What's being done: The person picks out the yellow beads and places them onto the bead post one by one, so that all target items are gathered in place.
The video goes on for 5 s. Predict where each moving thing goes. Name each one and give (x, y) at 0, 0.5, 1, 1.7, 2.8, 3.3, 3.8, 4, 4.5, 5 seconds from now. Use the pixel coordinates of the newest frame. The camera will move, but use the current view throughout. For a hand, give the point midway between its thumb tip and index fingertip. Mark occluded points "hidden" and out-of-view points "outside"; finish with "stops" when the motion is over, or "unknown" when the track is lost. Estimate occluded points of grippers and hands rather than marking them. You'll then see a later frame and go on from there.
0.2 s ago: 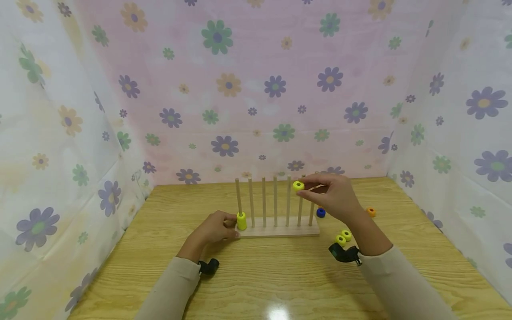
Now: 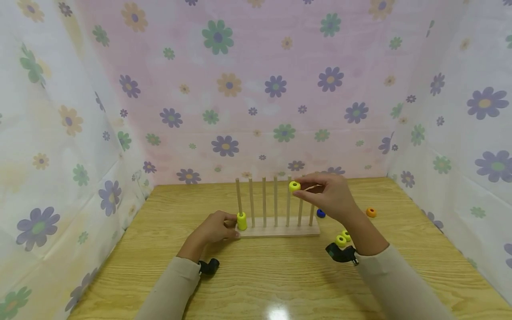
yellow bead: (294, 186) (286, 186) (276, 186) (264, 183) (248, 174) (239, 174) stops
right hand: (299, 189) (291, 188) (281, 187) (269, 184) (251, 176) (243, 175) stops

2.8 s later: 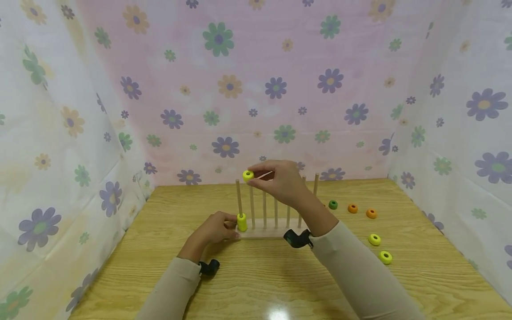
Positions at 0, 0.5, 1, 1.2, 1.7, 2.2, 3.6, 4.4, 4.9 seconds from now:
yellow bead: (248, 175) (239, 174) (239, 176) (238, 177) (238, 176) (237, 177) (236, 179) (242, 212) (242, 212)
right hand: (251, 177) (244, 176) (242, 179) stops

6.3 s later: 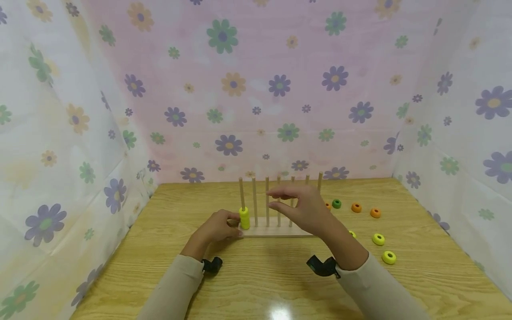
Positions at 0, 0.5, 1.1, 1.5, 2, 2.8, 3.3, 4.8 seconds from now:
right hand: (272, 201) (290, 206) (320, 212) (345, 215) (370, 214) (384, 228) (381, 233) (381, 236)

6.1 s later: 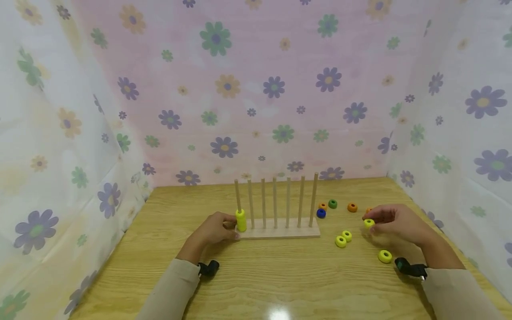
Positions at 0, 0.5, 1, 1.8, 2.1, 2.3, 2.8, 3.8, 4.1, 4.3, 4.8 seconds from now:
yellow bead: (369, 223) (366, 210) (359, 201) (348, 191) (342, 187) (337, 185) (327, 183) (308, 178) (302, 176) (297, 176) (284, 175)
right hand: (373, 224) (371, 210) (363, 201) (354, 192) (348, 189) (342, 187) (332, 183) (315, 178) (308, 178) (303, 178) (289, 177)

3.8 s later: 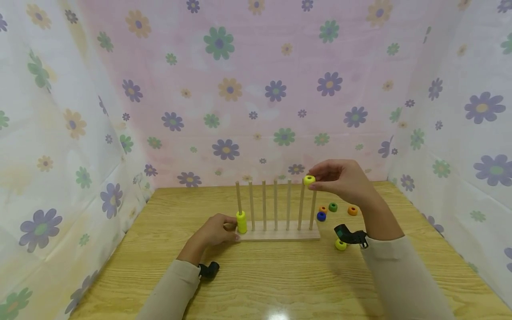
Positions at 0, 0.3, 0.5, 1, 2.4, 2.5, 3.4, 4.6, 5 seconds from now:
yellow bead: (309, 180) (303, 178) (298, 178) (285, 178) (256, 179) (254, 179) (241, 178) stops
right hand: (315, 181) (309, 180) (303, 180) (290, 179) (261, 181) (260, 181) (246, 179) (243, 180) (243, 181)

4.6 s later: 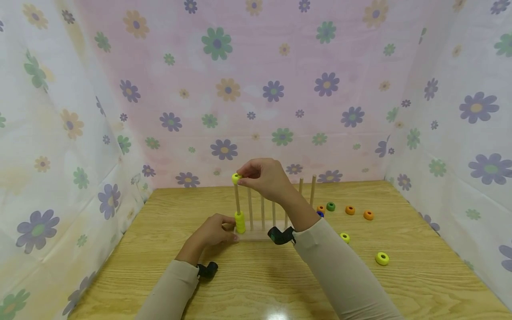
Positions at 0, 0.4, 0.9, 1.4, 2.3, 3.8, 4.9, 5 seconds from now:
yellow bead: (236, 178) (235, 179) (239, 210) stops
right hand: (242, 180) (241, 181) (242, 182) (242, 181) (251, 179) (288, 202) (321, 215) (323, 215)

